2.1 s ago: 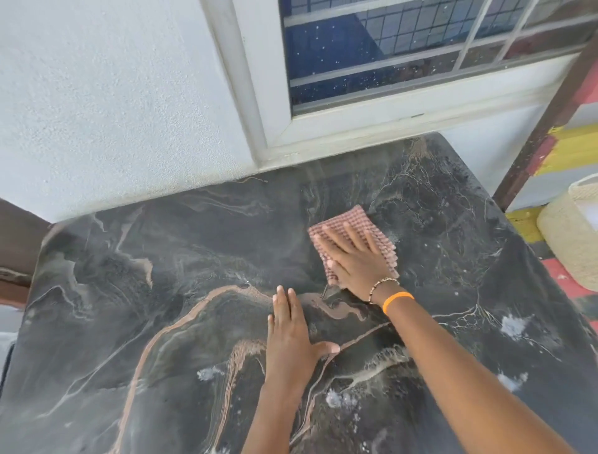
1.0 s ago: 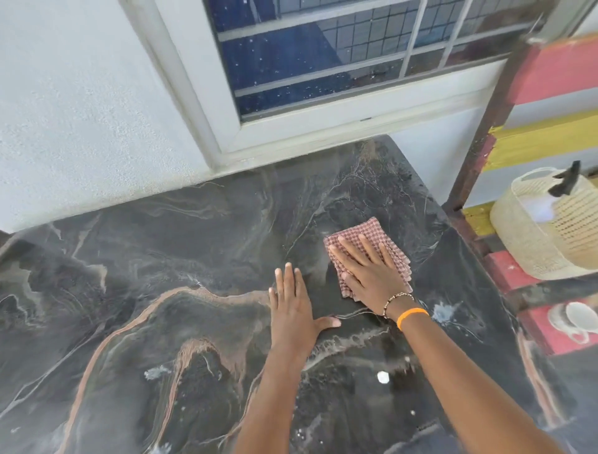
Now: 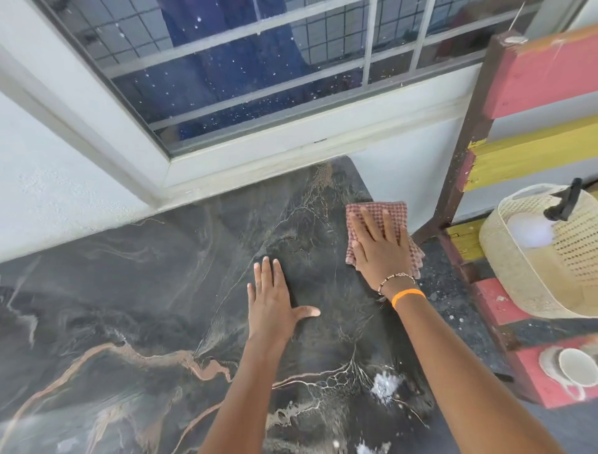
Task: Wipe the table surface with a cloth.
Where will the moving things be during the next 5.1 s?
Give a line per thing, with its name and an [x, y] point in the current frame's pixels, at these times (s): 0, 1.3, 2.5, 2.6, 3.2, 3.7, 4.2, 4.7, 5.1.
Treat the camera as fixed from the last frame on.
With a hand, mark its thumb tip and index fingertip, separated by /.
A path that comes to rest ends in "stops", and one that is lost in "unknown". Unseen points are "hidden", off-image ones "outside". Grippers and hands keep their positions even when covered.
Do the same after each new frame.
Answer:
red checkered cloth: [381, 236] [364, 202] [350, 321] [397, 317] [249, 421] [358, 414] outside outside outside
left hand: [320, 304]/[271, 255] [322, 302]/[271, 251] outside/[197, 446] outside/[204, 452] outside outside outside outside outside
right hand: [358, 242]/[355, 215] [355, 210]/[353, 184] [327, 339]/[319, 303] [372, 328]/[368, 292] [223, 453]/[209, 409] [341, 433]/[321, 393] outside/[408, 441] outside outside/[406, 435]

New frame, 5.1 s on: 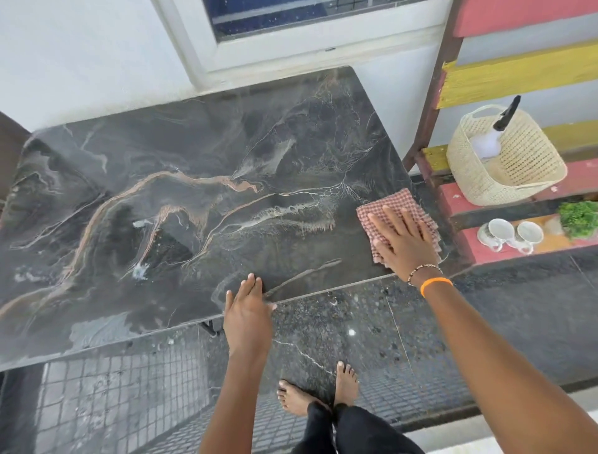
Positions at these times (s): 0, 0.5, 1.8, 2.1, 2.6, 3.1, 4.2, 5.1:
red checkered cloth: [398, 225] [338, 266] [191, 274] [200, 236] [105, 245] [127, 188] [49, 238] [23, 253]
left hand: [268, 301]/[254, 272] [267, 306]/[256, 280] [127, 333]/[74, 288] [127, 335]/[77, 286] [110, 324]/[69, 293] [74, 291]/[8, 284] outside outside
right hand: [378, 239]/[374, 215] [312, 288]/[316, 264] [171, 293]/[169, 259] [176, 244]/[183, 214] [92, 270]/[76, 243] [106, 206]/[105, 180] [23, 258]/[32, 231] [4, 276]/[16, 244]

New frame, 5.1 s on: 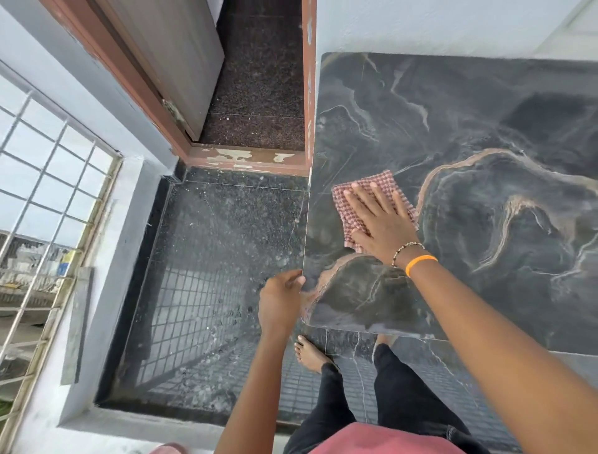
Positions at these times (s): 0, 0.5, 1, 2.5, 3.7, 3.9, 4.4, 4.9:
red checkered cloth: [372, 208] [390, 243] [349, 266] [389, 300] outside outside outside outside
left hand: [299, 275]/[298, 268] [300, 286]/[301, 279] [302, 322]/[301, 297] [330, 360]/[305, 336] outside outside outside outside
right hand: [355, 229]/[349, 192] [356, 251]/[374, 217] [331, 298]/[327, 255] [409, 338]/[366, 320] outside outside outside outside

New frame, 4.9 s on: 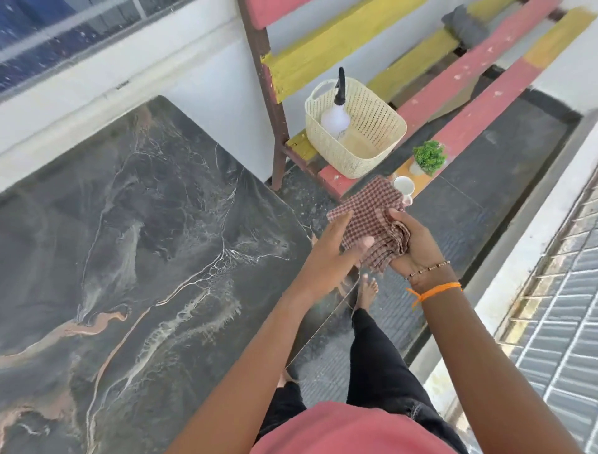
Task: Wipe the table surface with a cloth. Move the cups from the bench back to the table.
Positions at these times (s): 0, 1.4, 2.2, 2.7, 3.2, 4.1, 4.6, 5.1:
red checkered cloth: [372, 221] [361, 138] [359, 147] stops
white ceramic cup: [383, 197] [383, 197] [383, 197] [383, 196] [369, 188] outside outside outside
white ceramic cup: [403, 188] [403, 188] [403, 188] [402, 189] [391, 175] [191, 385] outside outside
left hand: [374, 239]/[353, 208] [364, 135]/[339, 133] [369, 177]/[369, 174] [394, 206]/[397, 205] [377, 196]/[386, 196] outside outside outside
right hand: [387, 208]/[371, 205] [379, 126]/[367, 120] [412, 146]/[405, 148] [410, 198]/[410, 208] [394, 187]/[399, 187] [210, 394]/[237, 424] outside outside

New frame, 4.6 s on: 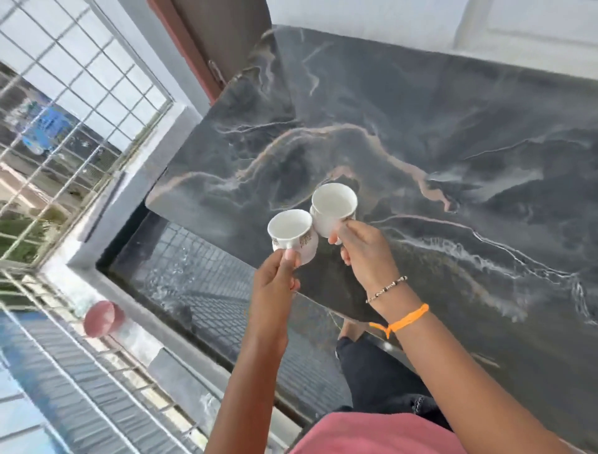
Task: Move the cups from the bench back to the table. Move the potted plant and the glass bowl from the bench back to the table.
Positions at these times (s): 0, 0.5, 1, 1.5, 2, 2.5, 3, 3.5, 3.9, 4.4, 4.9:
white ceramic cup: [292, 233] [252, 129] [245, 47] [262, 24] [263, 26] [263, 26] hidden hidden hidden hidden hidden
white ceramic cup: [334, 208] [290, 123] [274, 47] [286, 28] [288, 33] [288, 33] hidden hidden hidden hidden hidden
left hand: [291, 246]/[305, 266] [246, 141]/[250, 153] [241, 58]/[237, 67] [257, 39]/[256, 45] [246, 50]/[250, 53] [299, 121]/[304, 122] [534, 332]/[547, 342] outside outside outside outside
right hand: [336, 221]/[332, 243] [294, 137]/[283, 151] [275, 64]/[260, 65] [285, 43]/[270, 43] [282, 52]/[280, 56] [331, 123]/[321, 120] [566, 396]/[558, 370] outside outside outside outside

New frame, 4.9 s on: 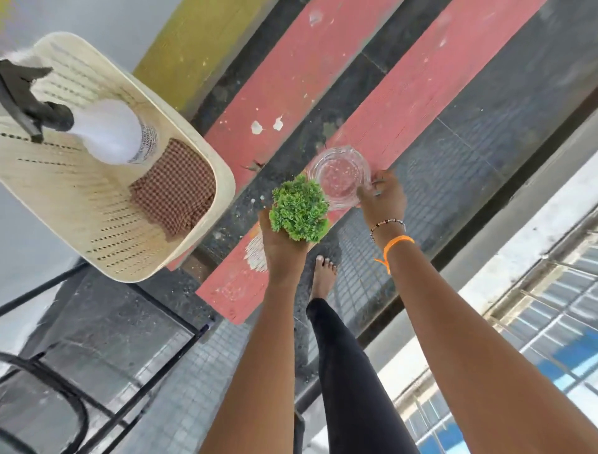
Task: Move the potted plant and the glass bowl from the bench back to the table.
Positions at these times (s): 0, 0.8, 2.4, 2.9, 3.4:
small green potted plant: [299, 210] [156, 318] outside outside outside
clear glass bowl: [339, 177] [227, 299] outside outside outside
left hand: [311, 230]/[290, 212] [219, 343]/[186, 315] outside outside outside
right hand: [360, 189]/[365, 183] [270, 290]/[284, 298] outside unknown

